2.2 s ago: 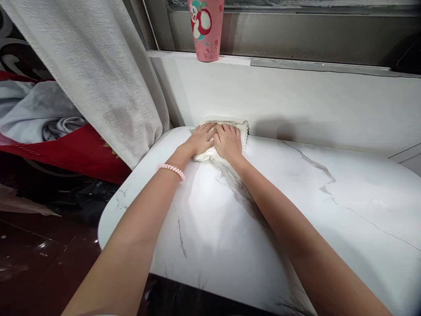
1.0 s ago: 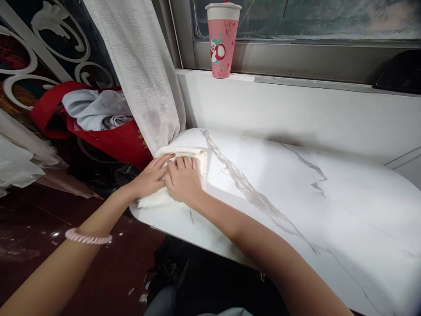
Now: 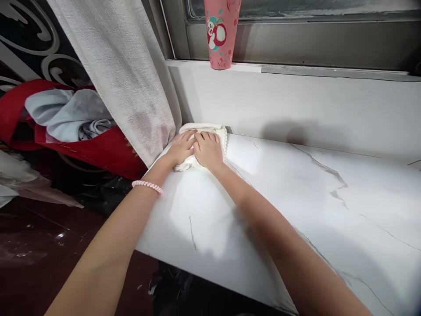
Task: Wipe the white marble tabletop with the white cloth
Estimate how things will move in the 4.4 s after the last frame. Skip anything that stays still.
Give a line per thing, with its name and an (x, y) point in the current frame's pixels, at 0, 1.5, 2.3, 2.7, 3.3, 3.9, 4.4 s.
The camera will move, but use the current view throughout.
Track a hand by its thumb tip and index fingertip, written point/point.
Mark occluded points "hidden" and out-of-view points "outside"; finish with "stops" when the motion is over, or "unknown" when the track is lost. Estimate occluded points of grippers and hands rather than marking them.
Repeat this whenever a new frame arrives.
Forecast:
white cloth: (199, 147) (244, 159) (255, 166) (277, 228) (296, 227) (309, 161) (317, 181)
left hand: (196, 148)/(201, 138) (241, 159)/(244, 148) (255, 166)/(254, 154) (277, 229)/(274, 202) (298, 225)/(297, 197) (315, 159)/(312, 146) (325, 182)/(316, 164)
right hand: (197, 141)/(194, 138) (245, 154)/(238, 147) (259, 161)/(249, 156) (284, 230)/(269, 210) (302, 220)/(286, 203) (311, 152)/(302, 145) (321, 176)/(308, 162)

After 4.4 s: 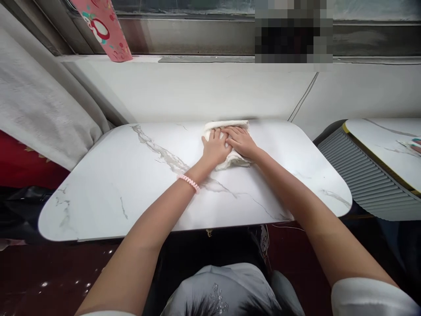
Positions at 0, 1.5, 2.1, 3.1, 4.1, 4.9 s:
white cloth: (228, 144) (256, 192) (257, 148) (258, 144) (274, 158) (269, 132)
left hand: (229, 142)/(226, 132) (263, 185)/(257, 168) (263, 145)/(257, 131) (266, 143)/(259, 130) (271, 170)/(262, 137) (272, 131)/(251, 116)
right hand: (227, 139)/(220, 132) (255, 166)/(245, 162) (256, 134)/(251, 130) (256, 135)/(253, 128) (275, 173)/(277, 139) (270, 122)/(269, 116)

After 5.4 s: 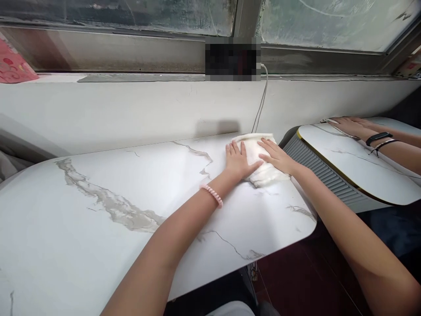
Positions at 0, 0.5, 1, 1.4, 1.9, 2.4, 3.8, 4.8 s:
white cloth: (259, 160) (274, 218) (239, 178) (219, 150) (220, 164) (216, 242) (163, 168) (144, 175)
left hand: (263, 162)/(241, 142) (285, 228)/(254, 188) (244, 186)/(222, 161) (223, 154)/(206, 139) (223, 170)/(204, 151) (224, 249)/(195, 205) (162, 172)/(149, 152) (137, 180)/(137, 161)
right hand: (259, 154)/(257, 142) (280, 212)/(274, 184) (241, 175)/(238, 158) (222, 147)/(221, 136) (223, 161)/(222, 147) (219, 230)/(216, 198) (164, 164)/(170, 150) (140, 172)/(148, 156)

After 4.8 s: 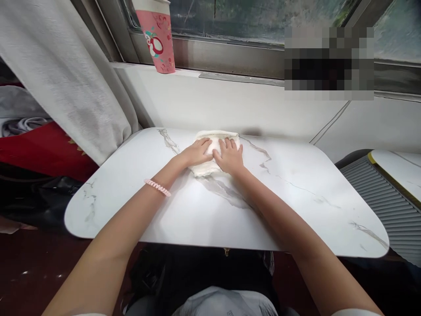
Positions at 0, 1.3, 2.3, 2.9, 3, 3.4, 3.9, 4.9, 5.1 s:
white cloth: (214, 154) (125, 182) (182, 155) (196, 220) (196, 220) (210, 176) (232, 145) (274, 222) (271, 197)
left hand: (212, 155)/(211, 141) (120, 173)/(123, 160) (175, 149)/(178, 141) (191, 212)/(197, 189) (193, 212)/(200, 189) (207, 168)/(210, 160) (230, 139)/(232, 135) (275, 214)/(267, 192) (275, 192)/(268, 176)
right hand: (215, 150)/(220, 140) (123, 176)/(131, 158) (179, 153)/(185, 140) (196, 216)/(197, 189) (197, 217)/(198, 189) (211, 175)/(213, 158) (234, 142)/(234, 132) (275, 220)/(268, 191) (275, 196)/(270, 175)

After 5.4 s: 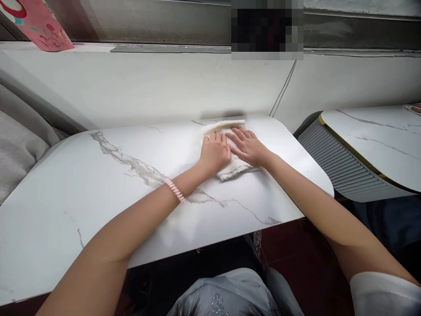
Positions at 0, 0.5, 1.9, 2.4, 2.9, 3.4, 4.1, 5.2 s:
white cloth: (230, 149) (228, 135) (271, 160) (272, 136) (298, 165) (279, 190) (229, 132) (192, 226)
left hand: (228, 145)/(224, 138) (226, 130)/(223, 126) (275, 154)/(264, 143) (275, 132)/(265, 126) (302, 161)/(289, 148) (282, 186)/(270, 166) (228, 127)/(224, 122) (189, 216)/(186, 192)
right hand: (230, 148)/(226, 135) (228, 133)/(226, 123) (276, 156)/(267, 142) (277, 132)/(271, 123) (305, 163)/(296, 147) (282, 187)/(273, 165) (229, 126)/(226, 117) (194, 221)/(189, 190)

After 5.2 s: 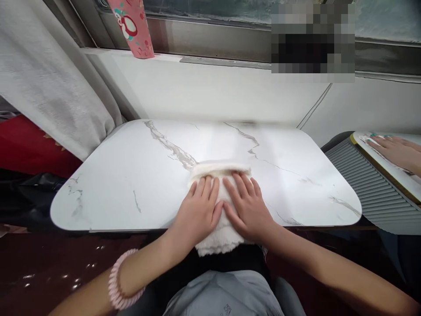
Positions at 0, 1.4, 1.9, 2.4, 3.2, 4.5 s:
white cloth: (220, 207) (188, 131) (175, 141) (121, 197) (125, 154) (170, 157)
left hand: (219, 197)/(217, 178) (182, 124)/(185, 117) (170, 138)/(174, 131) (111, 194)/(120, 172) (118, 147)/(125, 139) (162, 154)/(164, 144)
right hand: (223, 203)/(221, 176) (188, 125)/(189, 118) (177, 140)/(180, 130) (119, 198)/(128, 173) (121, 152)/(128, 140) (172, 156)/(170, 144)

